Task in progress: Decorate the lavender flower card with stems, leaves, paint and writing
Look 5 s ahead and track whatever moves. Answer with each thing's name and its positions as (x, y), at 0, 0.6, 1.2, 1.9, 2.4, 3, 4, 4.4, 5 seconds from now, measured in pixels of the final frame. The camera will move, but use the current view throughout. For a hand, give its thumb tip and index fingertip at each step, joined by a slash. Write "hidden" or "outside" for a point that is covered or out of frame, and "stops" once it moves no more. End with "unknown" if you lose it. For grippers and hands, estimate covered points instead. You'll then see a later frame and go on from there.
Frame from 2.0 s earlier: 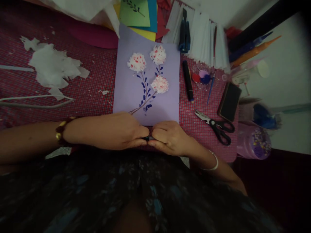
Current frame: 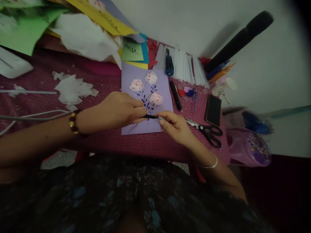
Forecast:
lavender flower card: (146, 98) (146, 98) (145, 96) (138, 95) (142, 94) (141, 89) (139, 86) stops
black patterned brush pen: (150, 116) (151, 102) (188, 111) (185, 111) (184, 111) (182, 105) (180, 108) stops
left hand: (147, 116)/(134, 118) (149, 91)/(154, 102) (161, 147)/(164, 152) (161, 147)/(167, 145) (144, 145)/(155, 141) (144, 143)/(152, 142) (143, 149)/(153, 139) (146, 145)/(155, 140) (146, 142)/(156, 139)
right hand: (158, 120)/(154, 117) (176, 117)/(177, 108) (188, 102)/(176, 104) (183, 107)/(173, 108) (175, 109)/(173, 111) (176, 103)/(173, 105) (168, 104)/(168, 105) stops

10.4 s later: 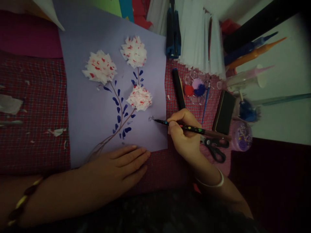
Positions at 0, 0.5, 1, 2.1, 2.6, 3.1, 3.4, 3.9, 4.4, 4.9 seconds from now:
black patterned brush pen: (191, 129) (194, 129) (186, 141) (190, 137) (189, 139) (191, 137) stops
right hand: (169, 121)/(170, 125) (171, 121)/(170, 126) (166, 134)/(167, 132) (165, 131)/(167, 134) (163, 133)/(167, 136) (167, 129)/(169, 134) (168, 128)/(170, 134) (165, 131)/(169, 136) (168, 129)/(171, 136) (168, 128)/(171, 134)

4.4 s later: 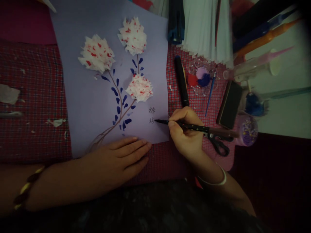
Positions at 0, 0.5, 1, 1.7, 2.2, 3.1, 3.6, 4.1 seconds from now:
black patterned brush pen: (196, 127) (195, 127) (200, 142) (193, 145) (194, 143) (196, 144) (195, 144) (198, 141)
right hand: (169, 120)/(173, 127) (169, 119)/(172, 125) (171, 132)/(172, 136) (165, 132)/(166, 136) (166, 132)/(166, 135) (167, 133)/(167, 138) (166, 133)/(166, 139) (177, 127)/(179, 121)

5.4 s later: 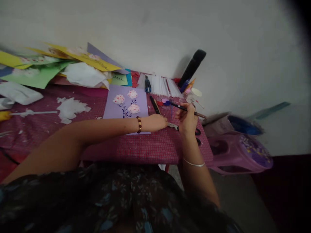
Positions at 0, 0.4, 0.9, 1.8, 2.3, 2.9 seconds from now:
black patterned brush pen: (187, 110) (174, 94) (144, 105) (142, 108) (136, 108) (126, 115)
small pen cap: hidden (124, 96) (120, 102) (123, 109) (121, 107) (112, 111)
left hand: (162, 125)/(163, 129) (126, 100)/(122, 100) (121, 105)/(119, 101) (126, 105)/(124, 106) (124, 103)/(117, 107) (113, 89)/(122, 99)
right hand: (190, 104)/(182, 106) (174, 87)/(172, 93) (142, 102)/(140, 104) (138, 104)/(136, 107) (140, 104)/(137, 106) (129, 118)/(127, 118)

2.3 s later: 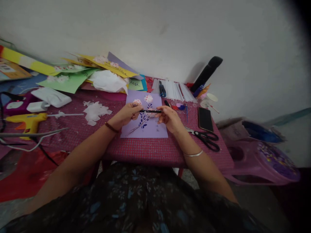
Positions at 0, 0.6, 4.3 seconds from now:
lavender flower card: (144, 115) (144, 115) (155, 103)
black patterned brush pen: (156, 111) (146, 118) hidden
small pen cap: (142, 111) (133, 114) hidden
left hand: (146, 106)/(138, 110) (137, 94)/(143, 103) unknown
right hand: (162, 108)/(157, 109) (149, 121)/(146, 121) (175, 101)/(174, 100)

